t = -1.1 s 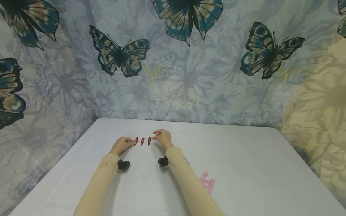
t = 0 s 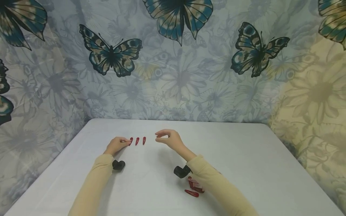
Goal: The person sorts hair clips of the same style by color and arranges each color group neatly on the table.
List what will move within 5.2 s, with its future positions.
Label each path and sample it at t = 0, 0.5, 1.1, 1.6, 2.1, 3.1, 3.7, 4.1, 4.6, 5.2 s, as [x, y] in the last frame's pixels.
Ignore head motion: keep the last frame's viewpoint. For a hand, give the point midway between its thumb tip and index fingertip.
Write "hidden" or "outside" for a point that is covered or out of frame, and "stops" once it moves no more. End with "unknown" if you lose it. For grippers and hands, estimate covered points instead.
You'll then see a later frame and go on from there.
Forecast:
pink snap hair clip: hidden hidden [195, 180] [195, 180] [195, 180] [195, 180] [197, 179] [200, 175] [201, 170] [199, 171]
right hand: [160, 137] [169, 142] [183, 147] [191, 156] [199, 169] [201, 182] [203, 182] [203, 177] [204, 171] [203, 170]

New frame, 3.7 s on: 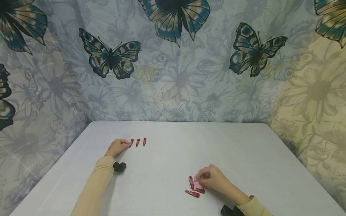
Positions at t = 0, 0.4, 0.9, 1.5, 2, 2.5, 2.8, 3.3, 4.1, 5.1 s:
red snap hair clip: [191, 182] [191, 182] [191, 182] [191, 182] [191, 182] [191, 182] [191, 182] [192, 182] [189, 177] [169, 147]
pink snap hair clip: [197, 179] [200, 175] [201, 170] [199, 171] [195, 167] [189, 162] [190, 172] hidden hidden hidden
right hand: [203, 182] [203, 177] [203, 171] [203, 170] [199, 166] [193, 161] [194, 171] [197, 179] [193, 173] [173, 146]

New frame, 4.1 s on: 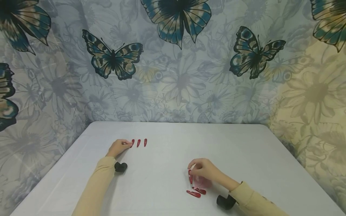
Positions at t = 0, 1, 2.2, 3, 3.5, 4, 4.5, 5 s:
red snap hair clip: [190, 176] [170, 147] [153, 142] stops
right hand: [194, 173] [174, 146] [158, 142] [156, 142] [156, 142] [156, 142] [157, 139] [165, 133]

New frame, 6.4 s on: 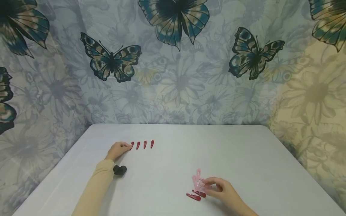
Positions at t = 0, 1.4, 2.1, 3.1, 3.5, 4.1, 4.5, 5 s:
red snap hair clip: [200, 194] [198, 193] [200, 192] [200, 192] [197, 184] [187, 165] [183, 156] [173, 148]
right hand: [209, 188] [205, 195] [207, 194] [205, 192] [201, 182] [191, 162] [186, 153] [178, 147]

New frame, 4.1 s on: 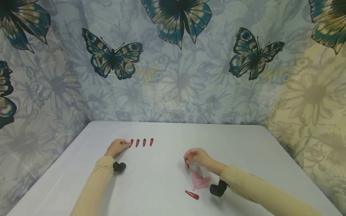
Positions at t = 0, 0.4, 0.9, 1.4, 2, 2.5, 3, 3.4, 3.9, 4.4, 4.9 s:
red snap hair clip: [187, 163] [182, 154] [173, 146] [165, 140] [157, 141] stops
right hand: [191, 160] [186, 152] [178, 145] [169, 139] [162, 140] [162, 141] [162, 141] [162, 141] [162, 137] [167, 132] [180, 136]

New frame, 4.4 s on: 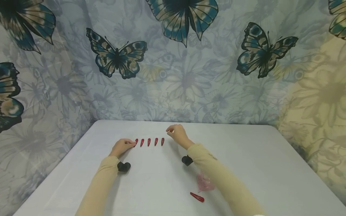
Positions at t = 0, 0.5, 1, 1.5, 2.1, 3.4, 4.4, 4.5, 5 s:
right hand: [172, 132] [185, 137] [203, 143] [211, 174] [211, 201] [206, 203] [208, 201] [208, 201] [210, 197]

